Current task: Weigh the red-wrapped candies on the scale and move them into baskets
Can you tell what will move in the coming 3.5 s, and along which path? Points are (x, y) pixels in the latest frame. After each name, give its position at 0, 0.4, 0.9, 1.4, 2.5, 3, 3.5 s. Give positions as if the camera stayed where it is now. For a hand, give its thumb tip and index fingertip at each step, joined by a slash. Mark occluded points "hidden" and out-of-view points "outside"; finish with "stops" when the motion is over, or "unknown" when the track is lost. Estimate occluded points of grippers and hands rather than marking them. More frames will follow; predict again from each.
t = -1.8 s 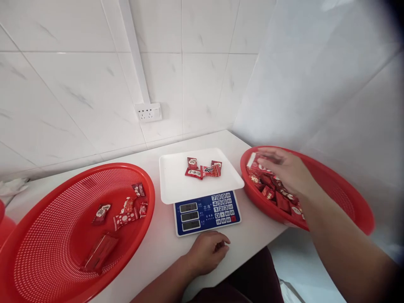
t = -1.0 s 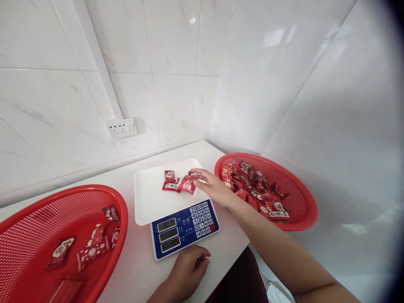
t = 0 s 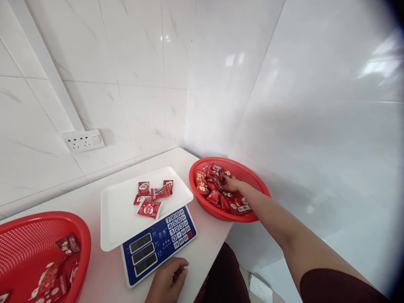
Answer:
oblong red candy packet: hidden hidden (185, 186) hidden (181, 195) stops
shiny dark red candy: hidden hidden hidden (228, 195) (209, 200) (223, 203) (234, 194)
right hand: (222, 183)/(223, 177) (221, 170)/(220, 171) (180, 192)/(178, 188) (221, 191)/(223, 187) (205, 198)/(205, 192) (216, 198)/(217, 191) (224, 192)/(230, 180)

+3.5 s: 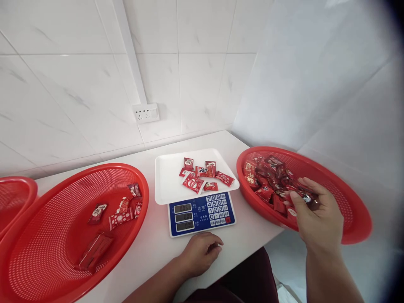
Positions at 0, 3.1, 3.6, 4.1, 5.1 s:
right hand: (290, 190)/(304, 177) (213, 244)/(204, 241) stops

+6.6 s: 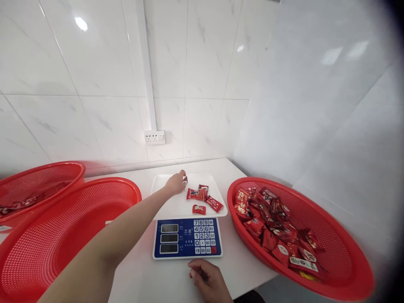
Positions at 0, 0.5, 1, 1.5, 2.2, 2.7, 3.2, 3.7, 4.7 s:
oblong red candy packet: (214, 204) (214, 204) (214, 204) (214, 204) (206, 198) (200, 195) hidden hidden hidden
dark red candy packet with cream print: (185, 178) hidden hidden hidden (87, 262) stops
red candy packet with black and white lettering: (196, 194) (196, 194) (176, 189) (68, 239) stops
dark red candy packet: (203, 189) (203, 189) (203, 189) (203, 189) (204, 191) (197, 187) (196, 184) (196, 184) (84, 219)
left hand: (187, 183)/(185, 178) (163, 193)/(164, 186) (168, 194)/(179, 186) (128, 256)/(134, 235) (136, 257)/(145, 236) (150, 262)/(158, 249) (155, 266)/(164, 253) (163, 275)/(172, 261) (191, 247)/(187, 211)
right hand: (191, 270)/(187, 268) (190, 273)/(184, 270) (196, 268)/(190, 267) (198, 208)/(194, 207) (206, 201)/(201, 190) (195, 185)/(191, 183) (193, 189)/(195, 187) (196, 189)/(195, 187) (139, 180)/(140, 182)

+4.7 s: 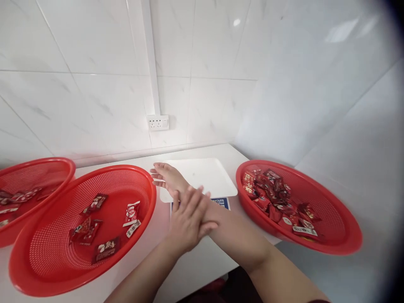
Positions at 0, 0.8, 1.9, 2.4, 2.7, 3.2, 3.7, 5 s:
long red packet with gold characters: (248, 183) (248, 183) (248, 183) (248, 183) (248, 183) (248, 183) (250, 179) (183, 174)
left hand: (215, 223)/(208, 191) (259, 267)/(264, 252) (224, 250)/(227, 254) (221, 255)/(227, 254) stops
right hand: (154, 165)/(155, 167) (218, 156)/(220, 143) (280, 181)/(278, 180) unknown

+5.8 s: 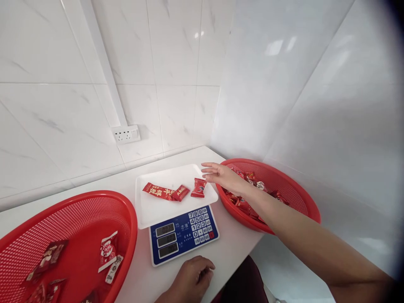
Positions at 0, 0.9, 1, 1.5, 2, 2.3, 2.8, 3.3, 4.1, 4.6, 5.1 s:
long red packet with gold characters: (159, 192) (159, 192) (159, 192) (159, 192) (159, 192) (159, 192) (160, 194) (161, 203) stops
small red packet with gold text: (181, 193) (181, 193) (181, 193) (181, 193) (181, 193) (181, 193) (177, 189) (173, 184) stops
red candy with black character: hidden (266, 183) (263, 186) (242, 185) (192, 193) (183, 199) (180, 195) (180, 198) stops
right hand: (206, 177)/(201, 166) (263, 184)/(266, 185) (260, 190)/(267, 191) (245, 184)/(237, 177) (189, 198)/(187, 183) (184, 202)/(177, 193) (181, 194)/(176, 186) (186, 193)/(183, 181) (270, 203)/(257, 194) (250, 199)/(247, 187) (243, 183)/(239, 175)

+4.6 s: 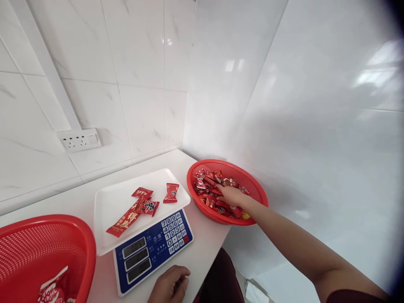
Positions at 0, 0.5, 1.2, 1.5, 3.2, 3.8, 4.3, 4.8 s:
red, white and gold snack packet: (213, 189) (208, 188) (168, 284) (171, 302) hidden hidden hidden hidden
red candy packet with yellow lettering: hidden hidden hidden hidden hidden (209, 181) (260, 116) (177, 265)
left hand: (188, 277)/(191, 277) (190, 280)/(191, 278) (172, 288)/(178, 281) (164, 290)/(169, 295) unknown
right hand: (219, 197)/(216, 186) (211, 183)/(208, 176) (178, 277)/(176, 281) (179, 285)/(178, 288) (208, 197)/(205, 192) (213, 187)/(210, 180) (258, 112)/(251, 112) (170, 268)/(170, 262)

